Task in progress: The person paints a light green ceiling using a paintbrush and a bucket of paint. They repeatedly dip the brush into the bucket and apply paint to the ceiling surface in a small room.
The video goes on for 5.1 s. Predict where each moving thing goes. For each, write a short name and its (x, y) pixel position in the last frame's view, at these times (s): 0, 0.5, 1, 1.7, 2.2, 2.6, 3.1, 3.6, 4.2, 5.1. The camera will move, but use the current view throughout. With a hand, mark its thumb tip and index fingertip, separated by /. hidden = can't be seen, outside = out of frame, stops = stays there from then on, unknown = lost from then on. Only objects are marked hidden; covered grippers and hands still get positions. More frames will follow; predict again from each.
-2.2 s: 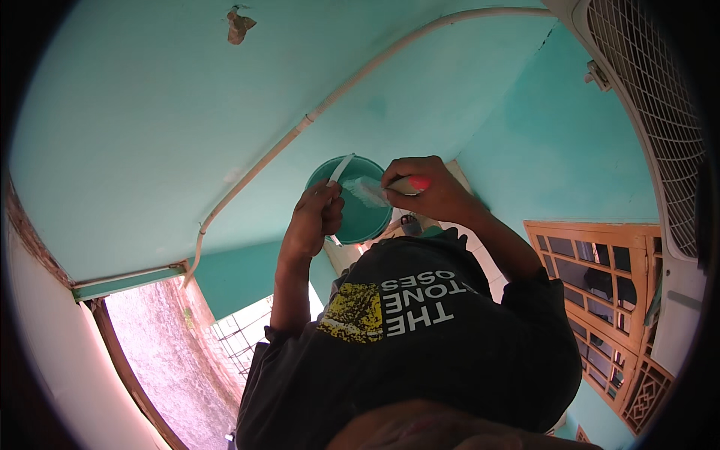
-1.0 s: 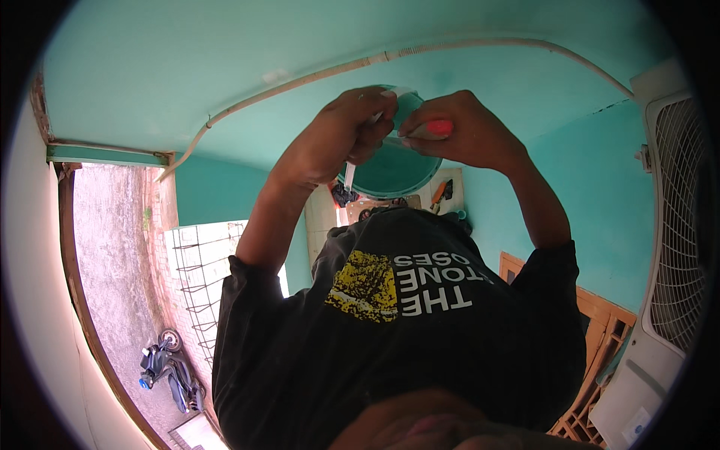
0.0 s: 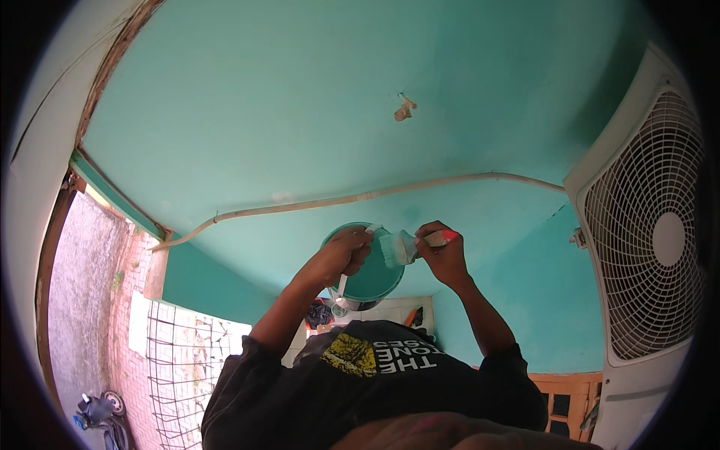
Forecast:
green paint bucket with white handle: (362, 264) (355, 272) (354, 275) (352, 280) (350, 282) (349, 282) (349, 278) (355, 273) (357, 271) (358, 268)
paintbrush with red-tipped handle: (414, 244) (418, 257) (427, 256) (426, 263) (426, 265) (423, 263) (421, 266) stops
left hand: (371, 231)/(364, 243) (379, 236)/(375, 251) (376, 240)/(374, 255) (375, 247)/(373, 260) (372, 246)/(371, 260) (367, 247)/(366, 261) (364, 246)/(369, 253) (360, 246)/(359, 255) (363, 244)/(360, 254) (362, 241)/(359, 249)
right hand: (419, 240)/(422, 234) (427, 253)/(429, 250) (440, 250)/(441, 246) (436, 264)/(439, 258) (439, 262)/(440, 257) (431, 263)/(434, 257) (432, 263)/(434, 260) stops

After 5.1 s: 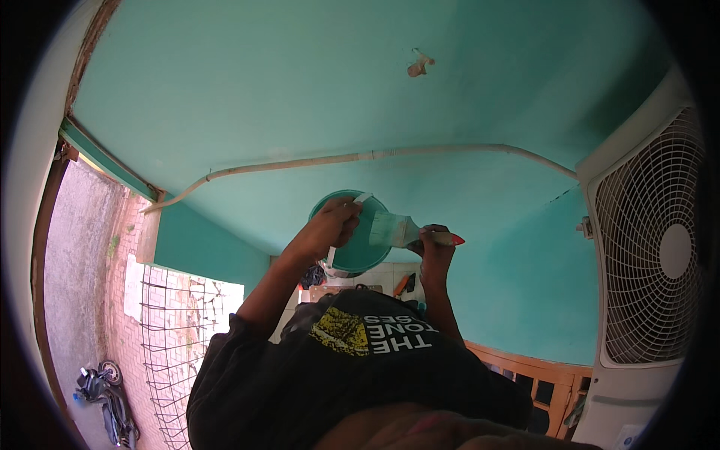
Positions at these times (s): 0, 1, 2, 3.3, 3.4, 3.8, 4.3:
green paint bucket with white handle: (351, 233) (352, 236) (349, 241) (333, 235) (329, 233) (320, 230) (327, 225)
paintbrush with red-tipped handle: (413, 234) (417, 240) outside outside outside hidden hidden
left hand: (356, 204)/(353, 213) (355, 208)/(350, 219) (347, 208)/(342, 218) (335, 206)/(331, 214) (332, 205)/(329, 213) (323, 201)/(320, 210) (325, 200)/(319, 207)
right hand: (425, 231)/(426, 228) (427, 237)/(431, 235) outside unknown

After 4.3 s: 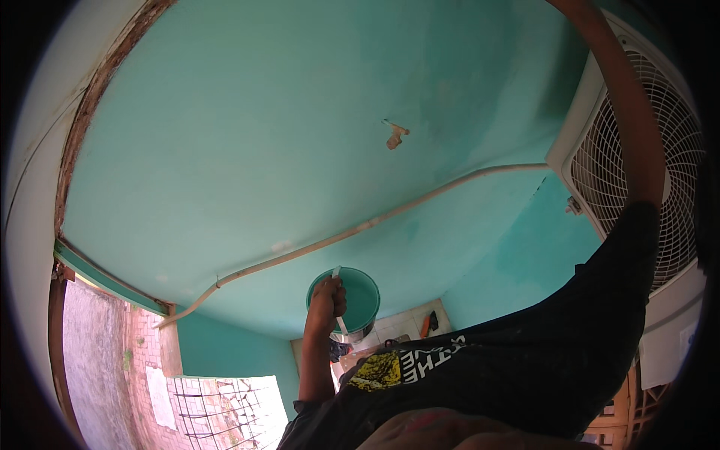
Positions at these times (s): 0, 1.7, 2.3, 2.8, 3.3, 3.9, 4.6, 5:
green paint bucket with white handle: (344, 301) (355, 300) (362, 307) (358, 310) (355, 311) (361, 307) (367, 305) (372, 302)
paintbrush with red-tipped handle: hidden outside outside outside outside outside (555, 7) (548, 13)
left hand: (333, 280)/(330, 289) (348, 278)/(345, 288) (356, 283)/(353, 292) (353, 287)/(352, 298) (350, 292)/(349, 300) (355, 287)/(353, 296) (363, 282)/(361, 290) (364, 280)/(360, 288)
right hand: outside outside outside outside outside outside outside (534, 3)/outside

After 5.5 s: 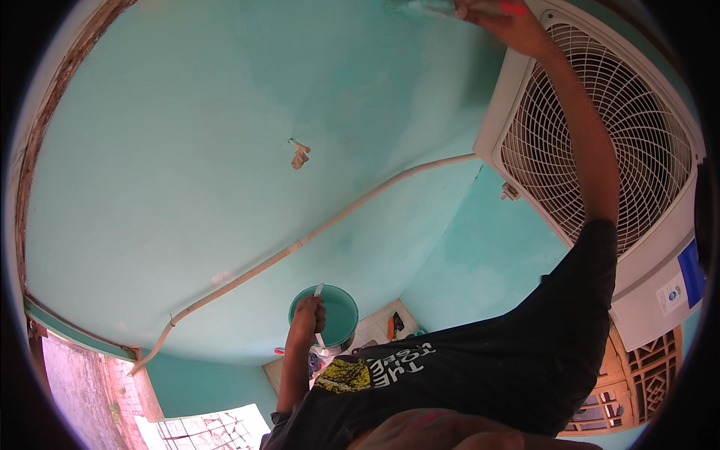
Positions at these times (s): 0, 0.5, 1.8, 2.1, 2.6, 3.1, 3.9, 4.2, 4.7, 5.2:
green paint bucket with white handle: (324, 317) (325, 320) (309, 327) (303, 332) (300, 330) (298, 331) (300, 331) (300, 336) (305, 333) (319, 324)
paintbrush with red-tipped handle: (461, 8) (434, 42) (400, 87) (397, 100) (377, 165) (367, 187) (356, 174) (398, 127) (368, 138) (363, 287)
left hand: (318, 296)/(315, 305) (319, 296)/(318, 305) (303, 309)/(300, 318) (297, 316)/(294, 324) (289, 317)/(288, 325) (284, 318)/(284, 327) (285, 317)/(283, 327) (285, 322)/(284, 331) (280, 317)/(280, 326) (292, 309)/(294, 321)
right hand: (464, 11)/(458, 8) (446, 53)/(433, 48) (411, 106)/(398, 102) (403, 105)/(398, 102) (387, 174)/(380, 174) (374, 192)/(369, 192) (362, 197)/(355, 194) (396, 125)/(386, 118) (362, 168)/(355, 161) (363, 287)/(365, 280)

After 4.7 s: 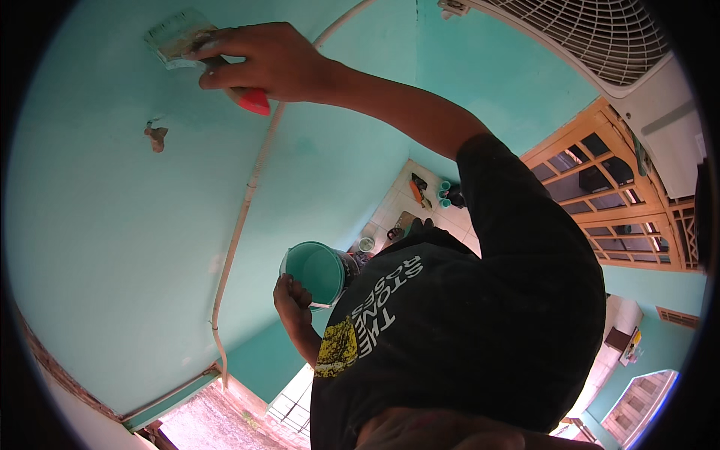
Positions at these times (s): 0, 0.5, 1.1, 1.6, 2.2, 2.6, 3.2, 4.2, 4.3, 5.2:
green paint bucket with white handle: (315, 274) (321, 259) (318, 251) (310, 251) (312, 249) (306, 256) (313, 265) (306, 275) stops
paintbrush with red-tipped handle: (212, 62) (337, 199) (327, 252) (321, 241) (326, 209) (346, 200) (341, 205) (339, 207) (341, 207) (343, 201)
left hand: (283, 275)/(289, 284) (287, 261)/(296, 272) (288, 249)/(298, 262) (287, 241)/(299, 254) (291, 239)/(303, 251) (291, 238)/(302, 247) (291, 247)/(308, 251) (283, 267)/(296, 275) (282, 267)/(295, 270) (283, 260)/(293, 264)
right hand: (231, 94)/(215, 96) (336, 200)/(335, 191) (334, 253)/(333, 247) (327, 244)/(320, 243) (324, 209)/(325, 200) (344, 194)/(343, 191) (343, 196)/(340, 192) (339, 199)/(338, 195) (340, 199)/(339, 196) (343, 192)/(341, 186)

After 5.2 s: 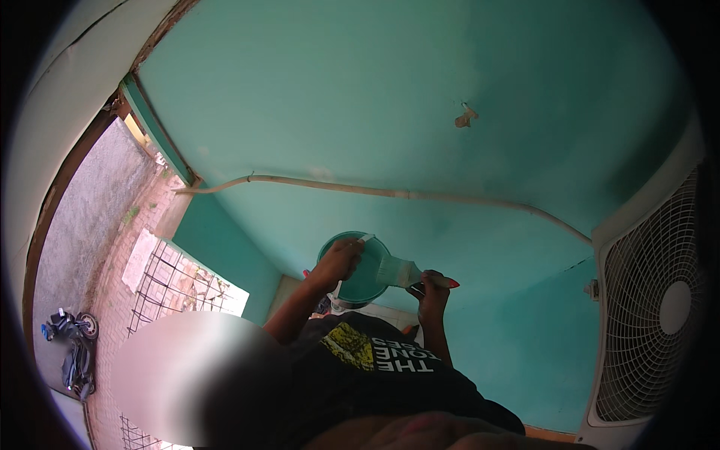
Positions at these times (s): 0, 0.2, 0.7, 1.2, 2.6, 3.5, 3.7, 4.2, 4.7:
green paint bucket with white handle: (353, 269) (353, 269) (338, 273) (325, 270) (309, 268) (322, 262) (323, 265) (324, 263) (320, 268)
paintbrush with red-tipped handle: (415, 277) (416, 280) (411, 276) (430, 217) outside (481, 41) outside outside hidden
left hand: (361, 241)/(360, 252) (364, 243)/(364, 256) (350, 239)/(347, 258) (336, 237)/(334, 254) (314, 239)/(314, 255) (328, 237)/(328, 252) (328, 239)/(328, 254) (329, 238)/(329, 253) (325, 241)/(324, 256)
right hand: (425, 275)/(426, 271) (427, 278)/(428, 274) (419, 277)/(421, 272) (446, 216)/(452, 209) outside (487, 45)/(485, 39) outside outside outside

